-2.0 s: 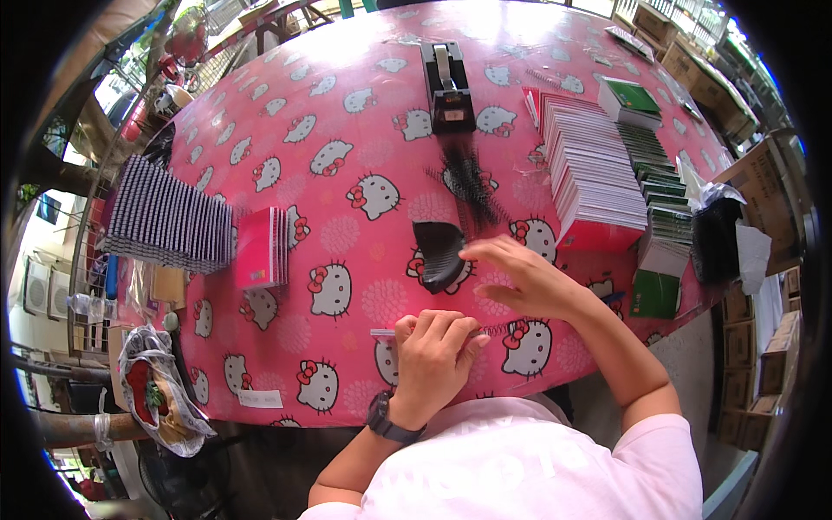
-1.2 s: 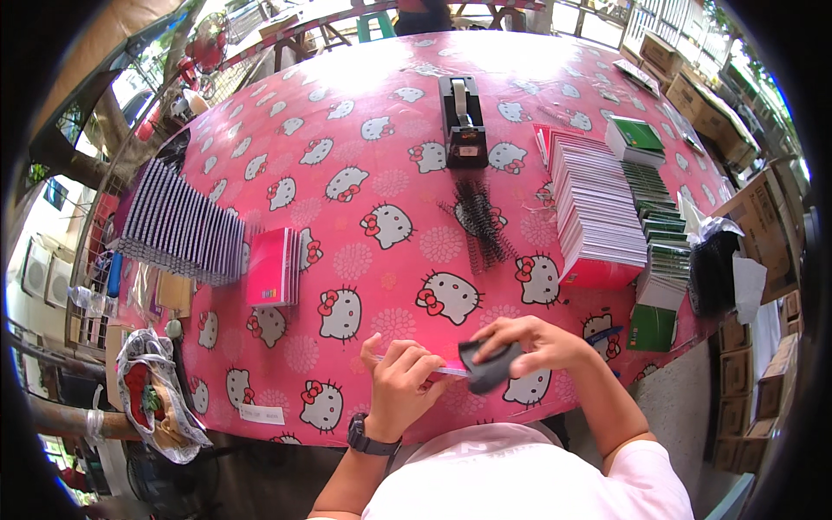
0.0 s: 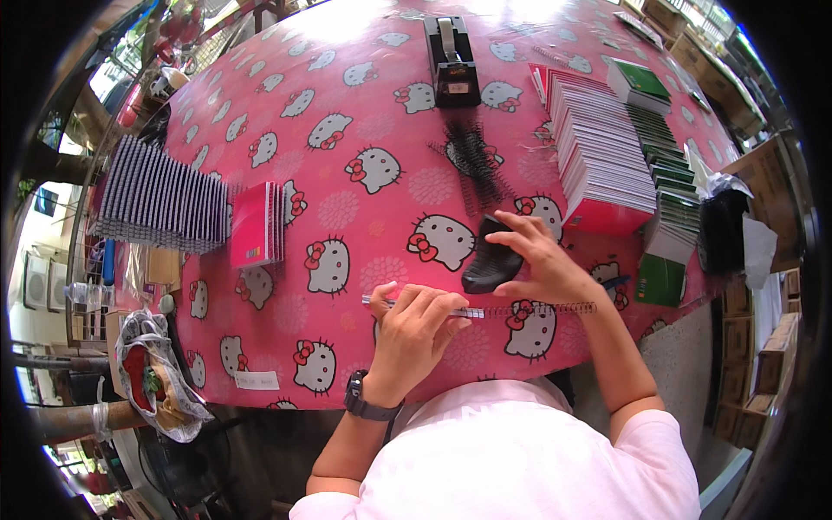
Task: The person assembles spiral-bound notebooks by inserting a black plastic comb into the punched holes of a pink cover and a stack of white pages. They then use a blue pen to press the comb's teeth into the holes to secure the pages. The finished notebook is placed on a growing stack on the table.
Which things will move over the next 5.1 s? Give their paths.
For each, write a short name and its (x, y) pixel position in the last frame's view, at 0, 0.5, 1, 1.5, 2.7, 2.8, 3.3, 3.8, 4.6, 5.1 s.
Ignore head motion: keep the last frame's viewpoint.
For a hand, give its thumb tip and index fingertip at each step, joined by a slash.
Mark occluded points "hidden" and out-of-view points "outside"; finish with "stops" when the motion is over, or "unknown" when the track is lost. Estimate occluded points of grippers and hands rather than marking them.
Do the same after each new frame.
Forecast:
black curved rubber pad: (491, 260) (495, 250) (495, 250) (495, 250) (495, 250) (495, 250) (495, 250) (494, 255) (447, 303) (454, 337)
pink notebook: (424, 307) (422, 300) (421, 302) (421, 296) (422, 290) (421, 291) (410, 312) (400, 304) (399, 307) (397, 289)
black spiral coil: (533, 309) (516, 295) (513, 297) (511, 285) (475, 246) (476, 246) (495, 309) (485, 300) (486, 323) (468, 291)
blue-handled pliers: (610, 287) (610, 287) (610, 287) (595, 308) (473, 302) (474, 300) (574, 280) (564, 295) stops
left hand: (464, 317)/(461, 304) (459, 303)/(451, 295) (462, 307)/(456, 290) (464, 300)/(457, 288) (438, 285)/(434, 274) (440, 284)/(435, 275) (447, 315)/(435, 304) (417, 310)/(412, 300) (430, 317)/(421, 296) (426, 297)/(417, 287)
right hand: (499, 292)/(493, 243) (484, 302)/(490, 289) (475, 306)/(479, 284) (598, 344)/(611, 290) (486, 324)/(490, 281) (488, 321)/(490, 280) (571, 290)/(587, 259) (493, 288)/(491, 236) (492, 309)/(460, 291) (482, 365)/(467, 329)

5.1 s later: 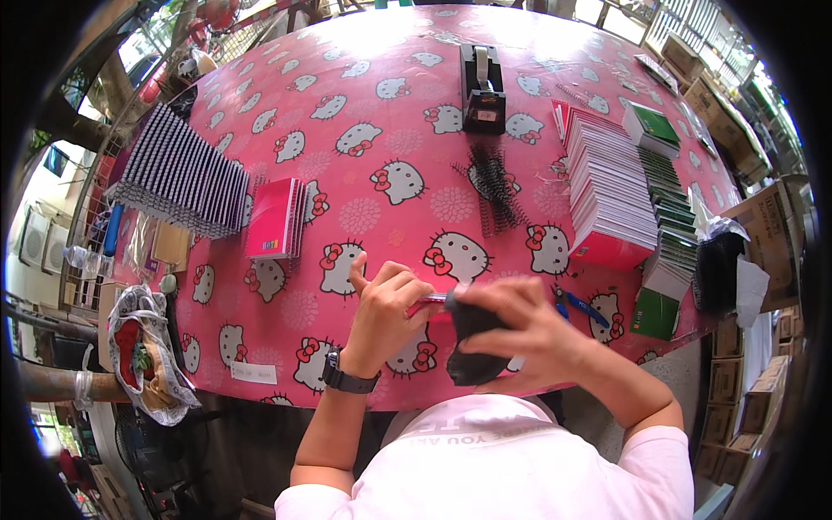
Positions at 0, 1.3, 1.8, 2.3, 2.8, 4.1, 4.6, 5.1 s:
black curved rubber pad: (476, 341) (479, 300) (473, 330) (527, 279) (518, 279) (453, 301) (434, 301) (433, 298)
pink notebook: (410, 299) (409, 318) (409, 311) (422, 308) (422, 318) (424, 329) (419, 333) (427, 322)
black spiral coil: (478, 307) (491, 339) (479, 322) (493, 323) (492, 330) (475, 341) (447, 334) (456, 326)
left hand: (436, 309)/(430, 298) (442, 330)/(441, 316) (431, 319)/(442, 303) (449, 323)/(452, 308) (453, 329)/(449, 318) (428, 333)/(407, 276) (395, 323)/(381, 296) (410, 325)/(402, 312)
right hand: (486, 377)/(477, 341) (486, 336)/(481, 287) (474, 364)/(459, 353) (514, 332)/(530, 284) (506, 330)/(523, 285) (462, 323)/(459, 295) (449, 313)/(438, 298) (445, 312)/(436, 298)

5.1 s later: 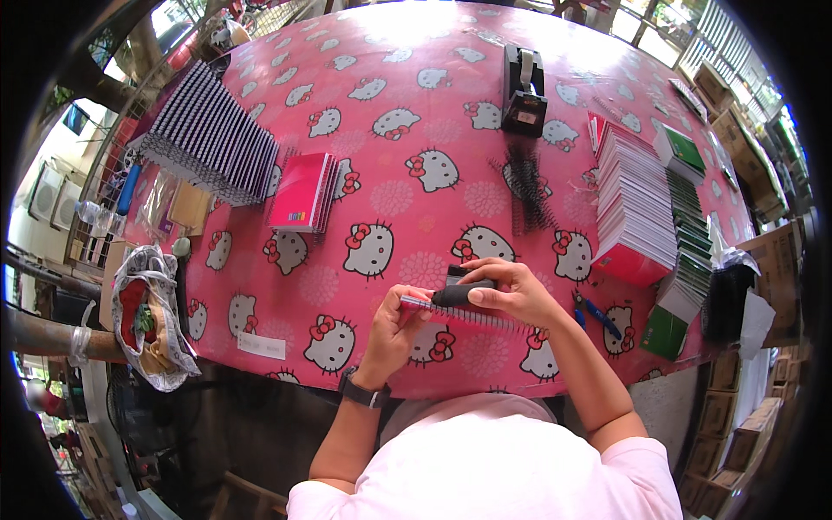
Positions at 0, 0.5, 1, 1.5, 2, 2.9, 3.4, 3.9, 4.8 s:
black curved rubber pad: (462, 287) (460, 282) (465, 285) (475, 258) stops
pink notebook: (449, 312) (455, 314) (456, 330) (466, 294) (475, 300) (302, 194) (308, 189) (308, 192) (298, 192)
black spiral coil: (477, 318) (483, 312) (474, 342) (478, 290) (478, 292) (322, 188) stops
pink notebook: (632, 265) (632, 265) (632, 265) (632, 265) (632, 265) (632, 265) (632, 265) (625, 259) (459, 312)
left hand: (430, 313)/(425, 298) (418, 304)/(413, 281) (420, 302)/(421, 285) (434, 293)/(434, 279) (459, 297)/(460, 285) (306, 141)/(305, 147) (337, 206)/(305, 156) (337, 189)/(314, 156) (437, 324)/(440, 301)
right hand: (471, 303)/(460, 288) (471, 306)/(456, 286) (474, 305)/(464, 281) (456, 310)/(460, 267) (458, 303)/(479, 284) (536, 297)/(541, 271) (605, 272)/(613, 251) (623, 252)/(633, 239) (496, 324)/(498, 312)

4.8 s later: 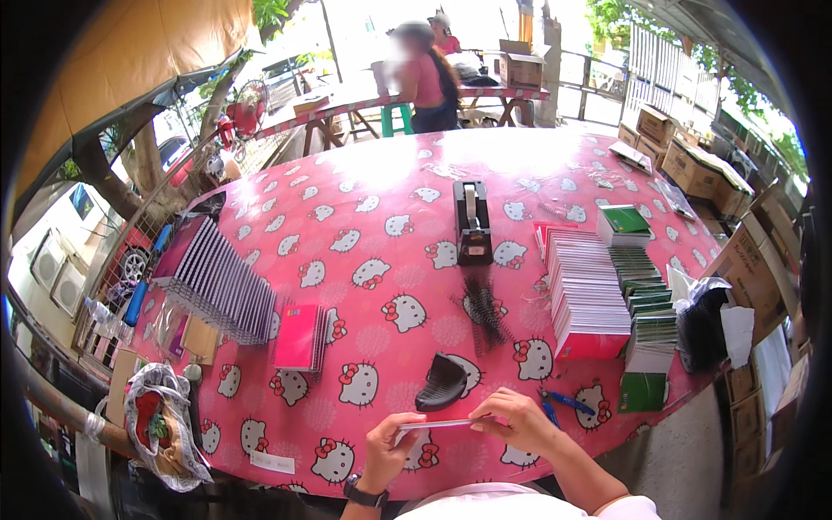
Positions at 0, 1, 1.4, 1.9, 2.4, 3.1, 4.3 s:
black spiral coil: hidden hidden hidden hidden (479, 310) (508, 395) (504, 405)
left hand: (425, 436)/(423, 417) (456, 426)/(477, 410) (459, 427)/(478, 413) (463, 425)/(476, 415) (445, 419)/(459, 407) (450, 413)/(456, 401) (453, 419)/(457, 409)
right hand: (472, 428)/(472, 419) (558, 402)/(564, 390) (606, 374)/(622, 360) (626, 365)/(647, 348) (478, 314)/(487, 303) (502, 398)/(489, 384) (488, 415)/(477, 395)

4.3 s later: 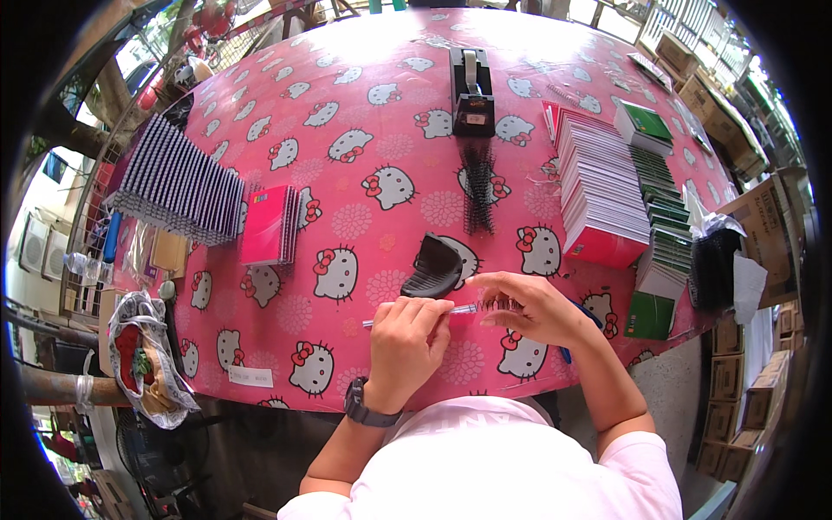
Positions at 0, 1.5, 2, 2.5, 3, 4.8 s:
black spiral coil: (506, 305) (507, 309) (497, 316) (500, 323) (485, 317) (481, 315)
left hand: (444, 319)/(449, 307) (460, 313)/(446, 311) (461, 325)/(450, 318) (461, 336)/(459, 326) (459, 326)/(453, 314) (455, 322)/(448, 310)
right hand: (485, 316)/(473, 290) (490, 312)/(484, 307) (483, 321)/(474, 289) (481, 333)/(483, 319) (467, 327)/(469, 311) (462, 322)/(458, 310)

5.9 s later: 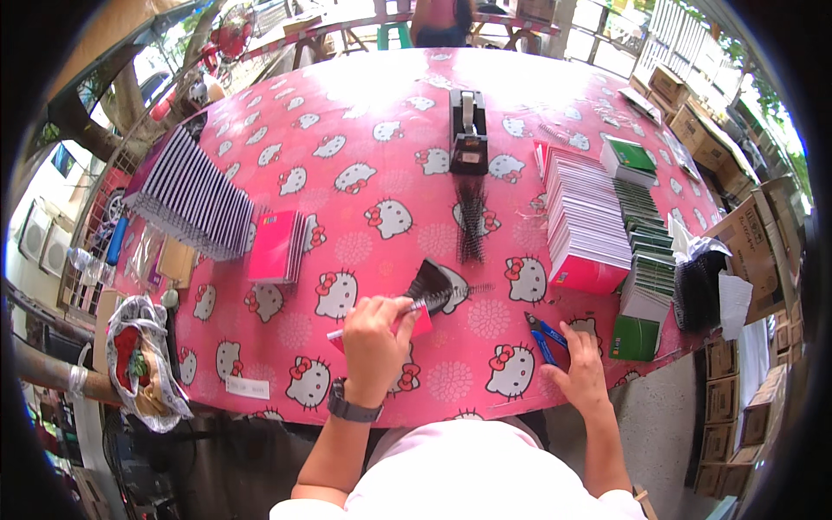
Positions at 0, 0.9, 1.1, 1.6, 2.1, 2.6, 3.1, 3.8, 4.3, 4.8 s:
black curved rubber pad: (430, 283) (430, 283) (430, 283) (430, 283) (430, 283) (424, 307) (435, 303) (486, 361) (466, 361) (460, 339)
blue-handled pliers: (545, 338) (460, 309) (460, 310) (466, 303) (508, 305) stops
pink notebook: (380, 324) (385, 312) (388, 309) (391, 305) (373, 358) (375, 363) (399, 364) (406, 360) (403, 355) (410, 352)
black spiral coil: (451, 294) (436, 277) (439, 277) (448, 273) (459, 342) (461, 371) (495, 371) (482, 369) (479, 370) (485, 362)
left hand: (414, 316)/(407, 306) (419, 294)/(414, 286) (421, 293)/(415, 286) (426, 293)/(418, 287) (410, 358)/(405, 343) (408, 374)/(408, 359) (440, 375)/(439, 364) (428, 368)/(423, 360) (429, 364)/(426, 354) (441, 363)/(436, 348)
right hand: (541, 374)/(563, 327) (465, 330)/(473, 291) (466, 331)/(475, 292) (470, 320)/(481, 299) (485, 304)/(497, 276) (438, 298)/(450, 279) (434, 337)/(442, 292) (499, 348)/(463, 345) (472, 361)/(454, 344) (488, 338)/(460, 330)

